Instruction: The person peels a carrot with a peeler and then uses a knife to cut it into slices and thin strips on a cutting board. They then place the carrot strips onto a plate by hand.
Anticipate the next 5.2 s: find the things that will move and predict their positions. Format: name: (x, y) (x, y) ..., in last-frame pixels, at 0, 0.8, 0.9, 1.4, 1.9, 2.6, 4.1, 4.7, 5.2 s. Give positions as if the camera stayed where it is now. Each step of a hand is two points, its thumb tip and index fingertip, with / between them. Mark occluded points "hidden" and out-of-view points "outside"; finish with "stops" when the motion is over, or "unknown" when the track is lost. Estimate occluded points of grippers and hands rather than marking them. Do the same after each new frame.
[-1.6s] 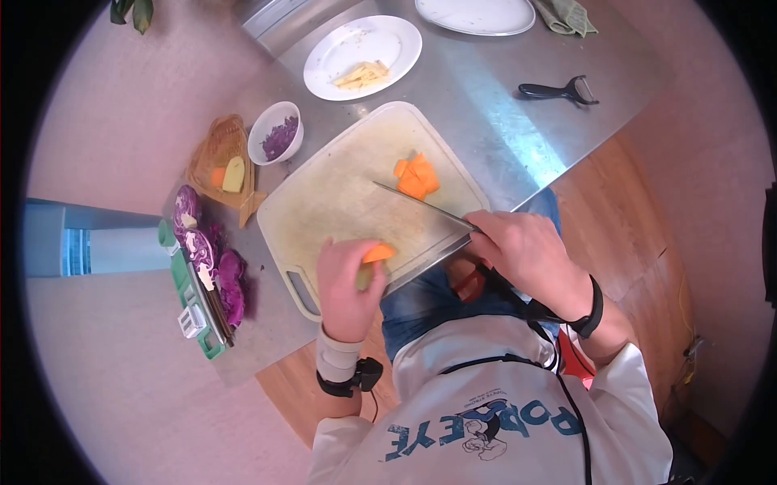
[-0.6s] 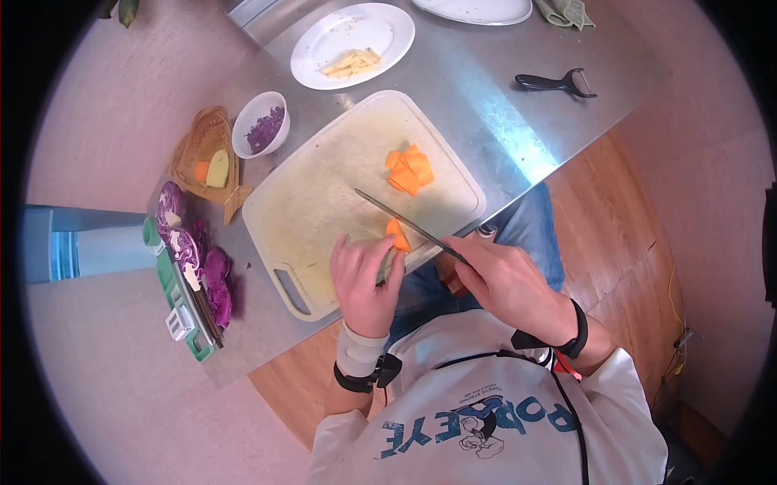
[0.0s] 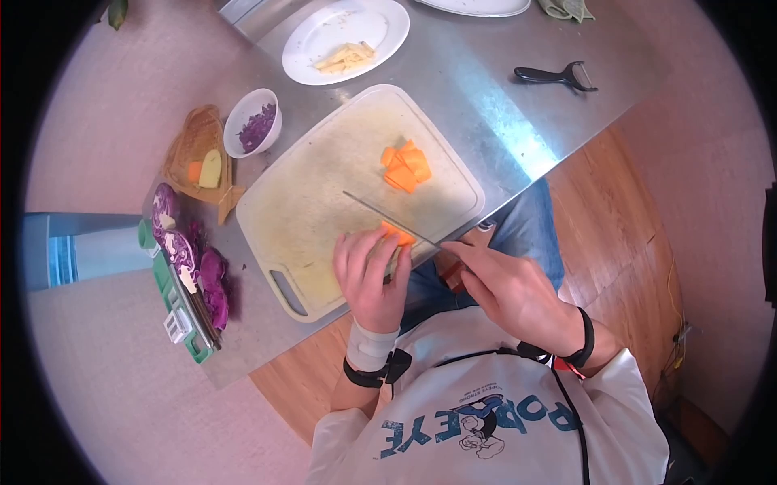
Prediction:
kitchen knife: (398, 226) (395, 244) (395, 243) (398, 244) (408, 244) (470, 189) (413, 253) stops
right hand: (463, 277)/(450, 244) (462, 294)/(442, 252) (458, 293)/(443, 255) (459, 293)/(450, 256) (465, 293)/(462, 257) (509, 254)/(521, 247) (466, 298)/(482, 286) (462, 299)/(487, 291) (464, 297)/(492, 289)

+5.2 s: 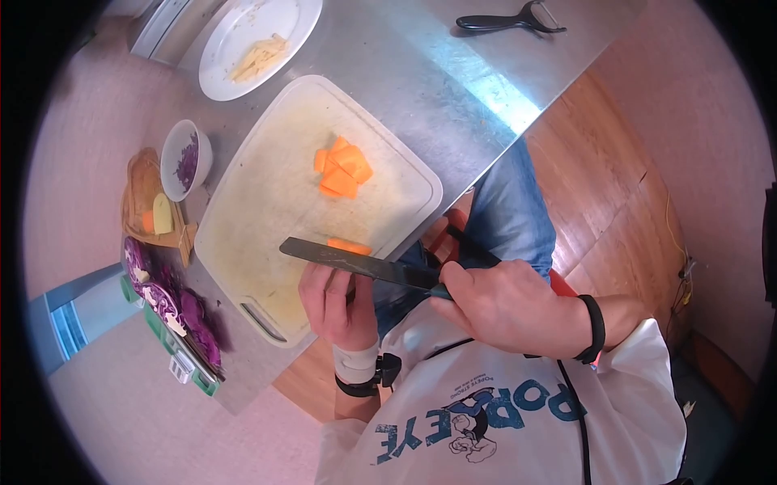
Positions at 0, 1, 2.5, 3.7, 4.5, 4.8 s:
kitchen knife: (367, 267) (367, 260) (345, 223) (352, 267) (347, 262) (343, 259)
right hand: (433, 307)/(464, 292) (438, 300)/(468, 285) (405, 264)/(434, 247) (426, 307)/(447, 287) (417, 302)/(443, 284) (409, 293)/(441, 282)

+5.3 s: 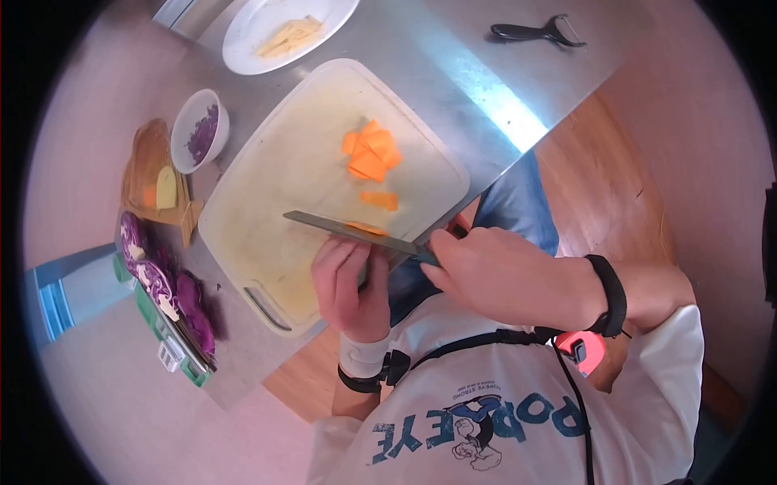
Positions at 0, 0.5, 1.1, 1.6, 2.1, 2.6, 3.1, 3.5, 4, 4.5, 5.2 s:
kitchen knife: (363, 235) (352, 224) (360, 249) (365, 251) (364, 249) (357, 243) (358, 241) (349, 236) (345, 234) (346, 222) (362, 253)
right hand: (419, 271)/(446, 262) (412, 262)/(435, 250) (431, 286)/(459, 271) (438, 294)/(459, 276) (436, 292)/(462, 276) (433, 288)/(456, 268) (429, 282)/(453, 264) (414, 274)/(438, 257) (411, 269)/(438, 257) (406, 264)/(434, 251) (432, 293)/(460, 276)

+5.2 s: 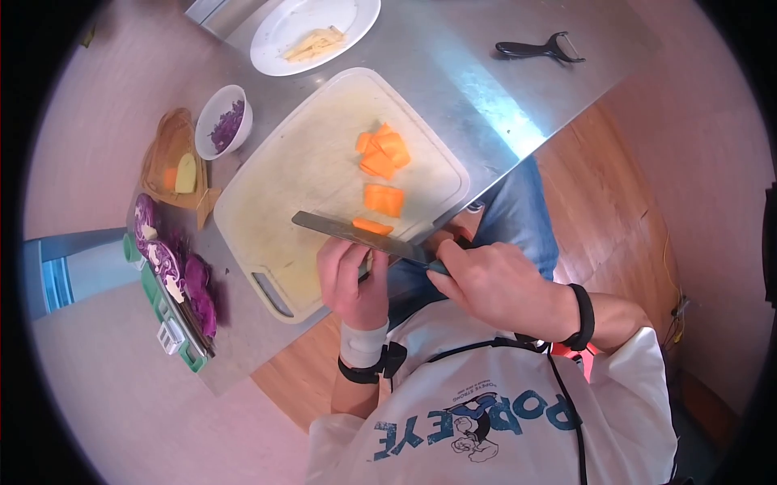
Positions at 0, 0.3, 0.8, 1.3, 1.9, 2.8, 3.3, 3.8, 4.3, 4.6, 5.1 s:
kitchen knife: (368, 239) (369, 240) (365, 234) (354, 228) (356, 227) (364, 203) (359, 210) (369, 216) (367, 224) (364, 234) (368, 240)
right hand: (430, 280)/(457, 266) (431, 284)/(461, 271) (425, 276)/(457, 264) (418, 266)/(446, 254) (413, 263)/(439, 255) (410, 235)/(437, 244) (416, 245)/(440, 243) (431, 251)/(442, 248) (427, 267)/(447, 252) (428, 275)/(453, 262) (428, 281)/(457, 268)

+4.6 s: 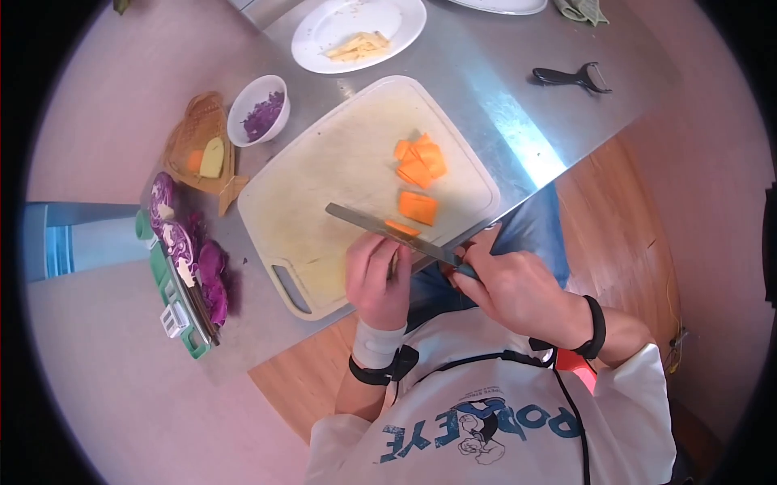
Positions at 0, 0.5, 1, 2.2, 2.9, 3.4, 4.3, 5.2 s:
kitchen knife: (397, 236) (401, 242) (400, 238) (397, 213) (395, 236) (395, 240) (397, 229) (401, 234)
right hand: (455, 281)/(479, 271) (455, 287)/(482, 277) (454, 283)/(481, 275) (444, 253)/(467, 248) (450, 278)/(476, 271) (450, 284)/(476, 274) (442, 269)/(466, 265) (454, 276)/(478, 271)

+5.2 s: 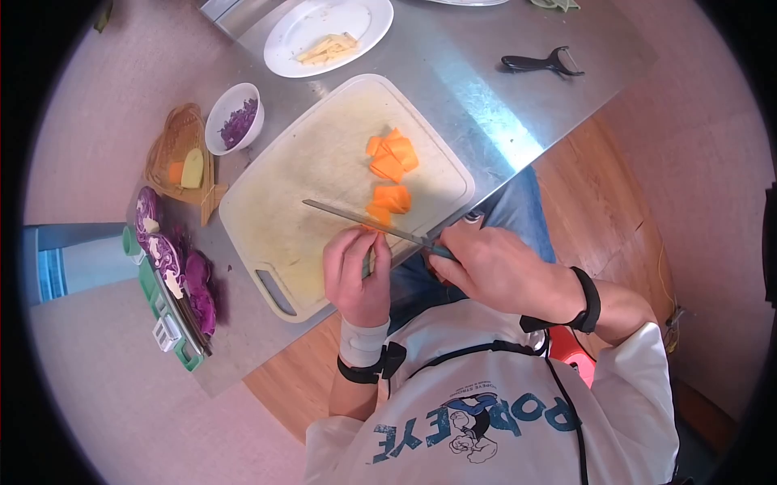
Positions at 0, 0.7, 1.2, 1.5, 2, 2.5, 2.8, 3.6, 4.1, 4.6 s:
left hand: (377, 238)/(372, 230) (376, 238)/(369, 230) (374, 239)/(367, 230) (370, 238)/(367, 225) (371, 241)/(358, 224) (363, 237)/(354, 223) (365, 238)/(355, 229) (375, 246)/(365, 239) stops
right hand: (432, 263)/(456, 256) (432, 248)/(454, 244) (427, 257)/(450, 250) (435, 258)/(459, 252) (433, 262)/(458, 259) (432, 261)/(457, 258) (439, 263)/(465, 262) (438, 274)/(458, 258) (436, 270)/(419, 242) (432, 274)/(427, 252)

